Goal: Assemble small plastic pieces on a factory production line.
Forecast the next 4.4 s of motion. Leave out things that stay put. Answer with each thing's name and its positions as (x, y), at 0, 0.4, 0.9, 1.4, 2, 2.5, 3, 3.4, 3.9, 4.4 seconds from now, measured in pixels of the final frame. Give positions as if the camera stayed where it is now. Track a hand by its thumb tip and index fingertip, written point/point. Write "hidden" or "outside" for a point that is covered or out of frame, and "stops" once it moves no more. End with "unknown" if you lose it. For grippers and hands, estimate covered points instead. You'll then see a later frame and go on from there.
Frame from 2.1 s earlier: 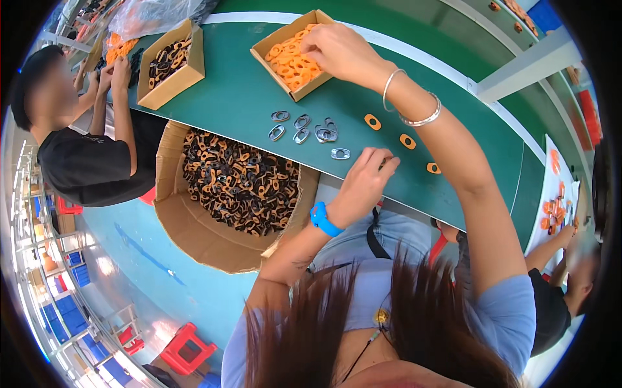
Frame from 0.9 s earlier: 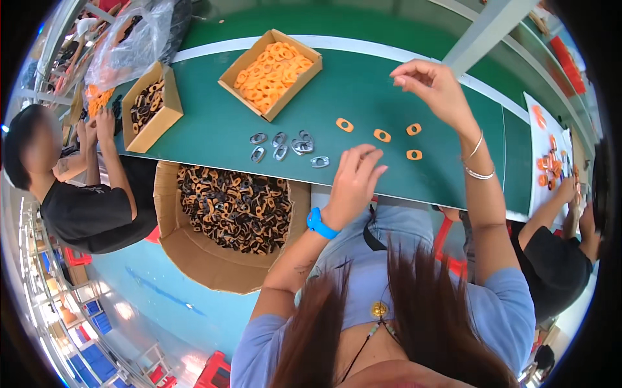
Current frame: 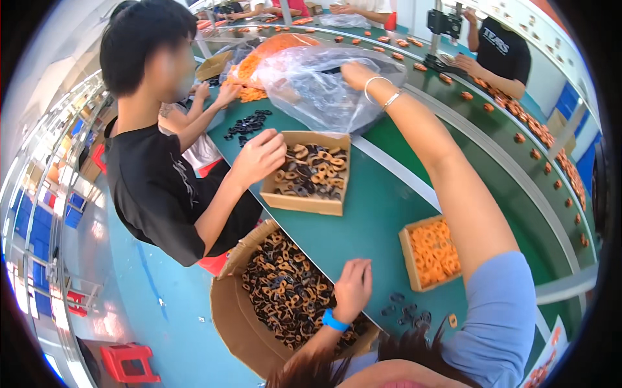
handful of black plastic pieces: hidden hidden hidden (478, 228) (493, 342) (490, 342) (500, 354) stops
left hand: (367, 265)/(368, 260) (369, 269)/(370, 263) (371, 267)/(372, 263) (367, 259)/(368, 255) (462, 339)/(469, 333) (465, 358)/(472, 354) (443, 357)/(449, 354) (444, 359)/(450, 356) (439, 352)/(447, 347) (457, 334)/(466, 328)
right hand: (349, 80)/(344, 77) (347, 74)/(344, 69) (344, 53)/(344, 48) (465, 223)/(471, 229) (489, 340)/(497, 330) (484, 346)/(490, 334) (478, 350)/(482, 341) (466, 368)/(470, 364) (478, 363)/(480, 358) (462, 371)/(469, 363)

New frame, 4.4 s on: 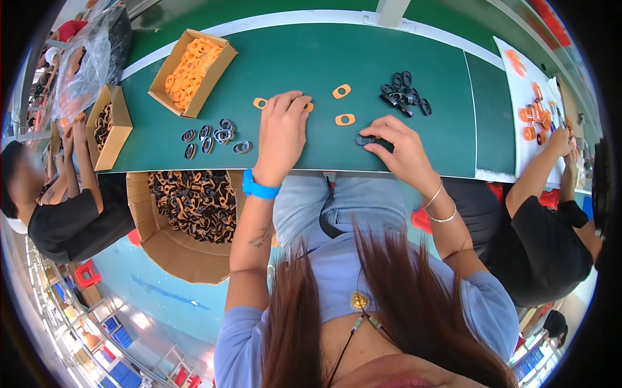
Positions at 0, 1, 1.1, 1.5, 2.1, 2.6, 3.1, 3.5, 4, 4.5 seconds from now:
orange oval plastic plate: (306, 107) (341, 147) stops
black oval plastic shell: (364, 140) (378, 138) (368, 144) (359, 155) (354, 160) (352, 149) (353, 139) (343, 147) stops
left hand: (304, 112)/(305, 98) (335, 158)/(333, 137) (335, 159)/(332, 140) (333, 163)/(329, 150) (342, 160)/(343, 147) (341, 148)/(343, 143) (333, 152)/(330, 134) (334, 163)/(330, 151) (334, 163)/(327, 149) (340, 160)/(332, 142)
right hand: (371, 146)/(367, 132) (382, 142)/(381, 135) (375, 148)/(375, 141) (363, 162)/(361, 141) (355, 167)/(354, 152) (360, 152)/(352, 141) (357, 153)/(354, 136) (352, 156)/(346, 140) stops

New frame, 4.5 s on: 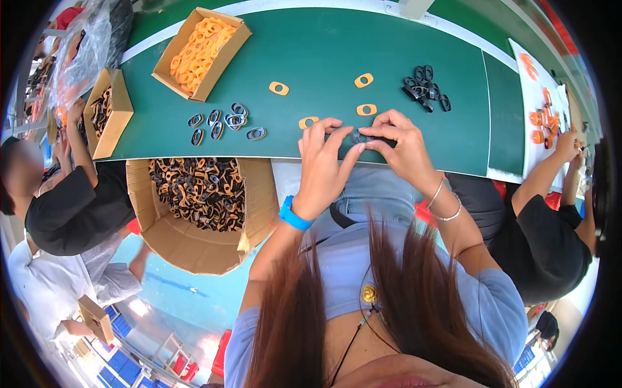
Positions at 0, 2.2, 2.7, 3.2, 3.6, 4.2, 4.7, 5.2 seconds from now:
orange oval plastic plate: (279, 88) (279, 88) (279, 88) (279, 88) (279, 88) (279, 88) (279, 88) (301, 96)
orange oval plastic plate: (366, 110) (366, 110) (366, 110) (366, 110) (366, 110) (366, 110) (366, 110) (379, 129)
orange oval plastic plate: (308, 122) (323, 125) (329, 130) (325, 128) (329, 133) hidden hidden hidden
black oval plastic shell: (360, 137) (269, 120) stops
black oval plastic shell: hidden (395, 127) (343, 128) (326, 127) (329, 132) (324, 139) (293, 127) (293, 127)
left hand: (356, 150)/(349, 132) (319, 133)/(319, 122) (326, 143)/(320, 127) (324, 141)/(317, 124) (332, 135)/(324, 124) (322, 142)/(322, 135) (268, 105)/(267, 92) (299, 102)/(296, 90)
right hand: (367, 145)/(361, 129) (405, 124)/(403, 116) (351, 137)/(347, 120) (337, 135)/(333, 119) (340, 138)/(339, 125) (335, 141)/(332, 132) (392, 73)/(385, 63) (385, 127)/(385, 123)

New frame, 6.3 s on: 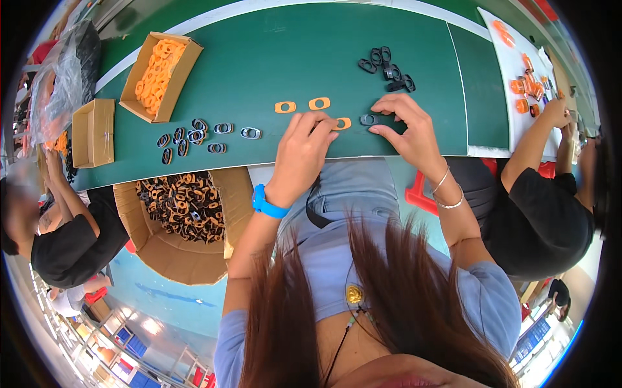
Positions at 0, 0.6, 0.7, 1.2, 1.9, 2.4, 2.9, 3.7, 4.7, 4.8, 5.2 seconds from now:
orange oval plastic plate: (341, 123) (342, 123) (341, 123) (336, 125) (336, 127) (336, 128) (338, 127) (323, 136) (289, 139) (279, 136) (244, 126)
black oval plastic shell: (368, 119) (370, 113) (368, 113) (339, 124) (348, 125) (337, 127) (340, 126) (329, 136) (286, 143) (272, 150) (196, 134)
left hand: (333, 136)/(335, 126) (336, 137)/(338, 125) (335, 137)/(334, 124) (333, 139)/(329, 123) (331, 130)/(329, 123) (330, 141)/(325, 129) (329, 140)/(326, 123) (321, 146)/(320, 114) (294, 147)/(284, 129) (275, 148)/(268, 134) (199, 136)/(195, 133)
right hand: (376, 125)/(377, 111) (372, 118)/(372, 105) (369, 123)/(368, 108) (348, 130)/(343, 114) (356, 135)/(351, 118) (347, 134)/(340, 118) (348, 136)/(341, 118) (331, 142)/(328, 117) (302, 139)/(297, 126) (290, 145)/(282, 133) (334, 77)/(325, 64)

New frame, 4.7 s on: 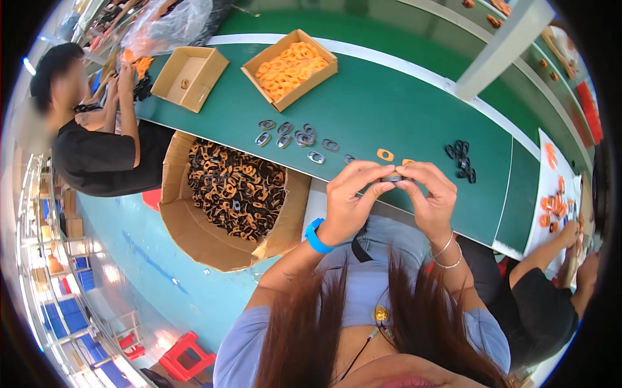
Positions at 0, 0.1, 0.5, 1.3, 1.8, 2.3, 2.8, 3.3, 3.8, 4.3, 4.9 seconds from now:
orange oval plastic plate: (392, 177) (385, 171) (359, 151) (314, 119) stops
black oval plastic shell: (392, 178) (376, 179) (306, 134) (317, 118) stops
black oval plastic shell: hidden hidden hidden hidden hidden (437, 185) (435, 189) (418, 198) (387, 206) (386, 199) (407, 185)
left hand: (388, 185)/(390, 168) (371, 179)/(373, 166) (304, 137)/(302, 132) (386, 162)/(393, 150) (381, 168)/(386, 162) (407, 195)/(411, 188) (411, 192)/(415, 182) (411, 199)/(414, 194) (377, 210)/(376, 204) (380, 203)/(389, 196) (380, 201)/(377, 191)
right hand: (399, 181)/(401, 170) (386, 182)/(387, 170) (428, 147)/(426, 135) (444, 161)/(449, 146) (446, 156)/(452, 146) (436, 187)/(442, 182) (434, 192)/(439, 183) (417, 204)/(422, 192) (386, 216)/(388, 200) (392, 206)/(390, 193) (412, 192)/(411, 177)

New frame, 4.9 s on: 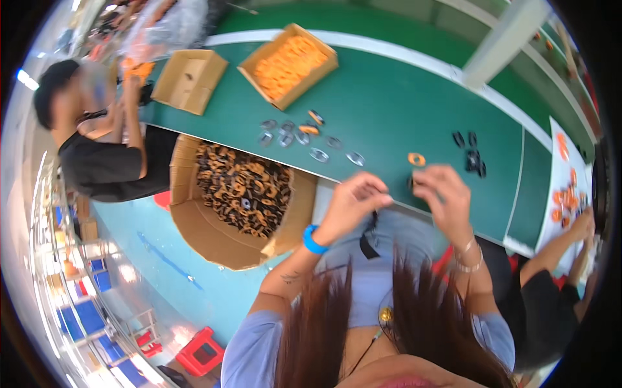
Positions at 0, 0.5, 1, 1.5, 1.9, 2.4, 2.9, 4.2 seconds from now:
orange oval plastic plate: (417, 181) (417, 181) (415, 178) (416, 184) (415, 187) (384, 159) hidden hidden
orange oval plastic plate: (416, 159) (416, 159) (416, 159) (416, 159) (416, 159) hidden hidden (422, 174)
black oval plastic shell: (412, 183) (423, 181) (414, 179) (417, 184) (416, 184) (386, 156) (384, 137) (374, 134)
left hand: (386, 200)/(382, 190) (404, 194)/(403, 173) (407, 189)/(407, 164) (411, 186)/(413, 175) (411, 190)/(413, 179) (379, 158)/(377, 152) (373, 171)/(371, 151) (418, 182)/(421, 167)
right hand: (418, 191)/(416, 176) (426, 187)/(426, 174) (419, 186)/(418, 173) (420, 191)/(420, 181) (423, 190)/(424, 182) (390, 159)/(389, 152) (392, 127)/(393, 122) (450, 149)/(454, 140)

